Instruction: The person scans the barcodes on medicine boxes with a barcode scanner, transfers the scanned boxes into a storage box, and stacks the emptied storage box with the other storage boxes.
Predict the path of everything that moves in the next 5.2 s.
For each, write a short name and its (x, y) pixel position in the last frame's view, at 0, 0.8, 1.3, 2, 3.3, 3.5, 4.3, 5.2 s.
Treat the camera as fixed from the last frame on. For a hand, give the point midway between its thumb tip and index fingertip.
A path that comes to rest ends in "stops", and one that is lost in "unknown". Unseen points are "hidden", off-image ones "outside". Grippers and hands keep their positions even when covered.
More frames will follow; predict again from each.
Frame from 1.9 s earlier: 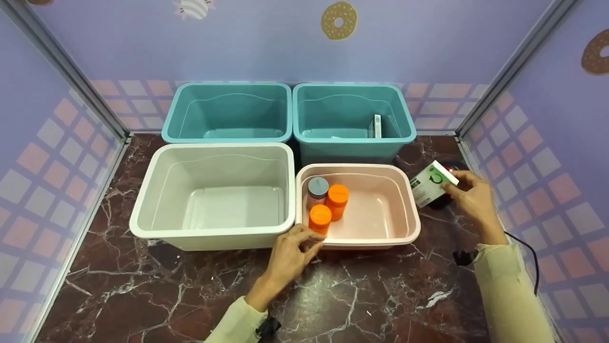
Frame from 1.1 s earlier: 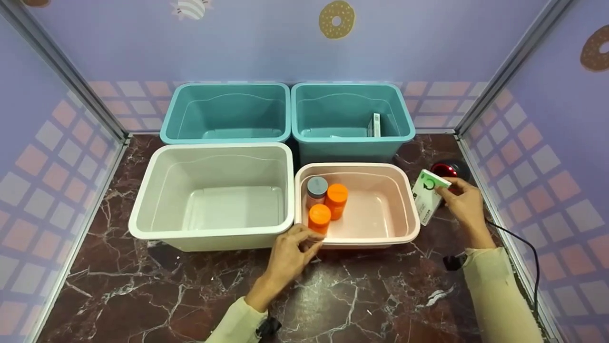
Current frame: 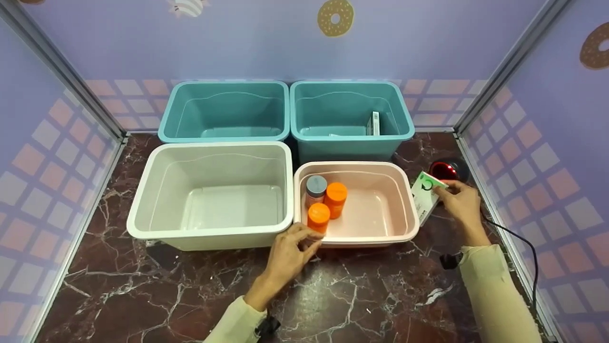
white and green medicine box: (426, 196) (426, 197) (426, 196) (430, 187) (435, 162) (435, 154) (425, 131) (415, 115)
right hand: (433, 181) (435, 182) (436, 183) (441, 171) (447, 146) (449, 138) (439, 117) (428, 106)

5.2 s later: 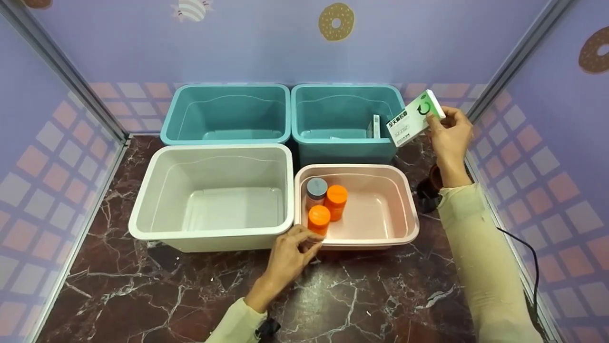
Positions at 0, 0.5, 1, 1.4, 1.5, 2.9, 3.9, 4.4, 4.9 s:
white and green medicine box: (415, 118) (409, 112) (403, 112) (392, 118) (391, 119) (388, 137) stops
right hand: (428, 109) (424, 105) (414, 106) (402, 111) (400, 112) (389, 123) (377, 133) (374, 137) (369, 145)

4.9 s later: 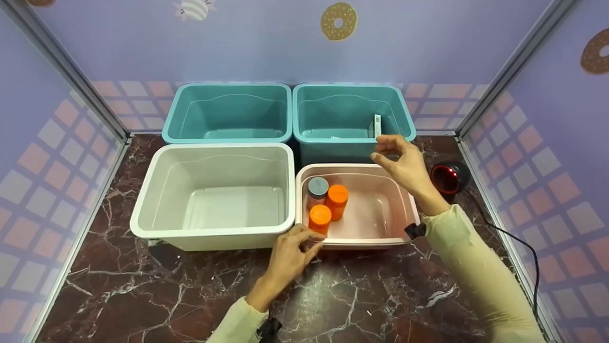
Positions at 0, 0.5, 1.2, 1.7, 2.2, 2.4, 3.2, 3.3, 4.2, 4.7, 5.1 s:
orange medicine bottle: (337, 202) (337, 202) (337, 202) (337, 202) (337, 202) (337, 202) (336, 202) (336, 202) (339, 197) (346, 195) (352, 193)
right hand: (371, 144) (366, 157) (354, 177) (346, 187) (342, 190) (341, 191) (337, 194) (336, 194) (339, 190) (347, 186) (353, 184)

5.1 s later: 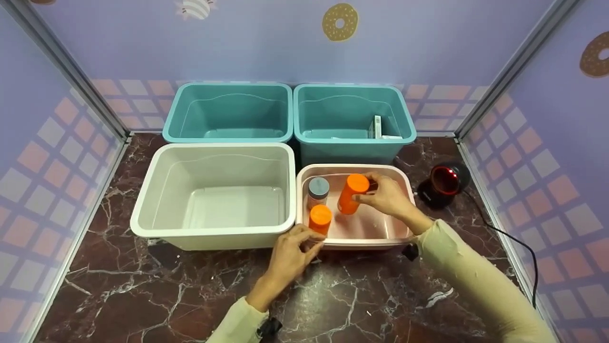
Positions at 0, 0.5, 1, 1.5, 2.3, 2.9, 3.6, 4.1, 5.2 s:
orange medicine bottle: (353, 193) (362, 187) (374, 176) (386, 171) (411, 161) (426, 162) (437, 169) (438, 172) (437, 166)
right hand: (353, 185) (361, 177) (374, 166) (386, 160) (412, 151) (429, 151) (439, 157) (442, 161) (441, 155)

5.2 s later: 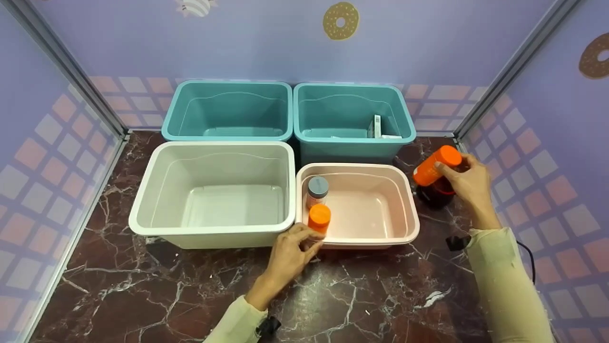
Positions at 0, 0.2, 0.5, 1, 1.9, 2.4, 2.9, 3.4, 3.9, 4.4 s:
orange medicine bottle: (437, 166) (435, 164) (431, 160) (417, 153) (396, 145) (385, 141) (375, 139) (363, 137) (351, 133) (338, 128)
right hand: (440, 155) (439, 153) (435, 149) (420, 142) (398, 135) (388, 132) (376, 129) (364, 127) (352, 123) (339, 118)

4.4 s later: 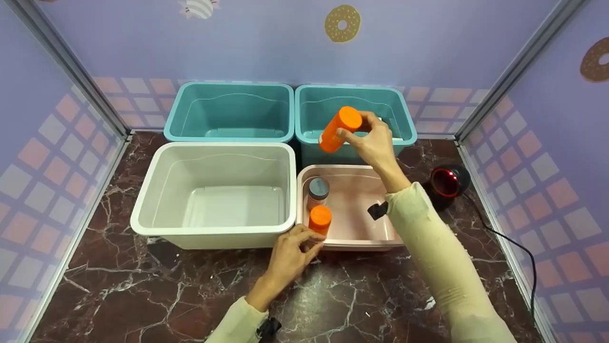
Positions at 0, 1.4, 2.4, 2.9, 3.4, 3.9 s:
orange medicine bottle: (340, 130) (307, 119) (292, 117) (287, 117) (283, 120) (280, 123)
right hand: (340, 120) (307, 111) (293, 108) (287, 108) (283, 113) (279, 117)

